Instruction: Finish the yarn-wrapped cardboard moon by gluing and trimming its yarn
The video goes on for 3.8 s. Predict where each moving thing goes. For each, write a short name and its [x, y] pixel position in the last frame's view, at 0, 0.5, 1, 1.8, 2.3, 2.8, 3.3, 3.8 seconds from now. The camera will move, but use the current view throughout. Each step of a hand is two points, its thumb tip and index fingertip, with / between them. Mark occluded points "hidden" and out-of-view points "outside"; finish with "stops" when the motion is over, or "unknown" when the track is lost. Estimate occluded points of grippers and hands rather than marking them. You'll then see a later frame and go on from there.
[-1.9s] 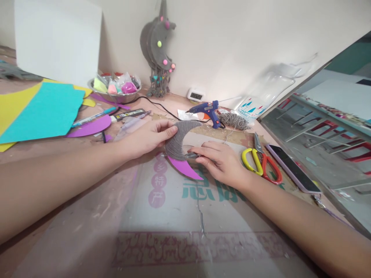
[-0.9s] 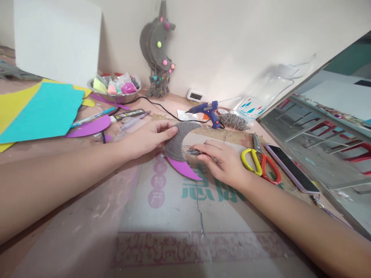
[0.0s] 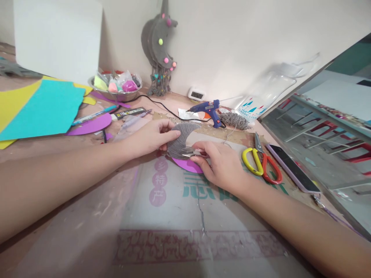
small pink thread snips: [192, 154] [191, 154] [195, 155] [192, 154] [206, 144] [207, 149] [202, 147] [198, 150]
left hand: [182, 134]/[179, 138] [182, 134]/[179, 138] [181, 133]/[178, 138] [183, 134]/[180, 138] [180, 129]/[178, 135] [178, 126]/[174, 131] stops
right hand: [193, 157]/[193, 148] [191, 157]/[193, 150] [194, 159]/[195, 151] [192, 157]/[194, 152] [206, 150]/[204, 141] [205, 153]/[201, 144] [202, 152]/[199, 145] [199, 155]/[197, 149]

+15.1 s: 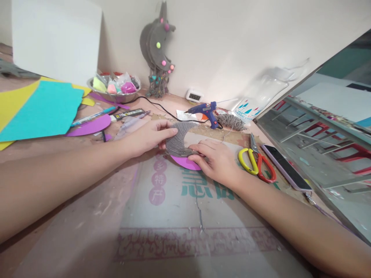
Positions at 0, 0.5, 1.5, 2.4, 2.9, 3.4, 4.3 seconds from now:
small pink thread snips: [191, 152] [194, 149] [191, 151] [195, 149] [192, 151] [201, 143] [196, 155]
right hand: [190, 158]/[189, 150] [194, 153]/[190, 148] [190, 154]/[193, 148] [193, 151]/[195, 148] [190, 153]/[193, 149] [200, 146]/[198, 140] [196, 157]/[193, 154]

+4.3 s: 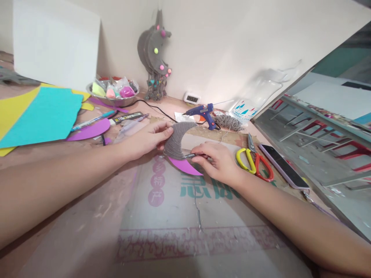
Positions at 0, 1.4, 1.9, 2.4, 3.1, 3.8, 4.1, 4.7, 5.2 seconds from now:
yarn-wrapped purple cardboard moon: [174, 146] hidden [180, 136] [183, 131] [178, 126] [177, 126] [173, 123] [172, 123] [169, 122]
small pink thread snips: [194, 156] [202, 155] [208, 147] [202, 149] [203, 146] [202, 147] [215, 159] [214, 146] [233, 179]
right hand: [194, 158]/[191, 155] [189, 156]/[192, 160] [194, 147]/[199, 156] [190, 149]/[195, 160] [194, 148]/[193, 154] [194, 152]/[191, 152] [197, 153]/[197, 163] [202, 140]/[193, 142] [227, 169]/[199, 192]

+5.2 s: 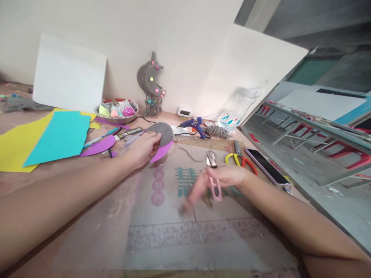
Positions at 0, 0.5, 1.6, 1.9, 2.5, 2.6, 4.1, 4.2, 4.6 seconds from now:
yarn-wrapped purple cardboard moon: [165, 135] [166, 114] [155, 107] [149, 125] hidden hidden [174, 141] [175, 141] [174, 137]
small pink thread snips: [214, 176] [224, 155] [202, 161] [186, 155] [200, 173] [190, 186] hidden hidden hidden
left hand: [165, 134]/[159, 139] [162, 112]/[166, 117] [152, 107]/[157, 108] [148, 123]/[152, 123] unknown
right hand: [208, 168]/[192, 190] [214, 151]/[219, 169] [196, 149]/[177, 156] [181, 145]/[167, 147] [190, 172]/[171, 197] [186, 180]/[169, 201] [181, 148]/[179, 150] [182, 147]/[182, 149] [178, 155]/[178, 155]

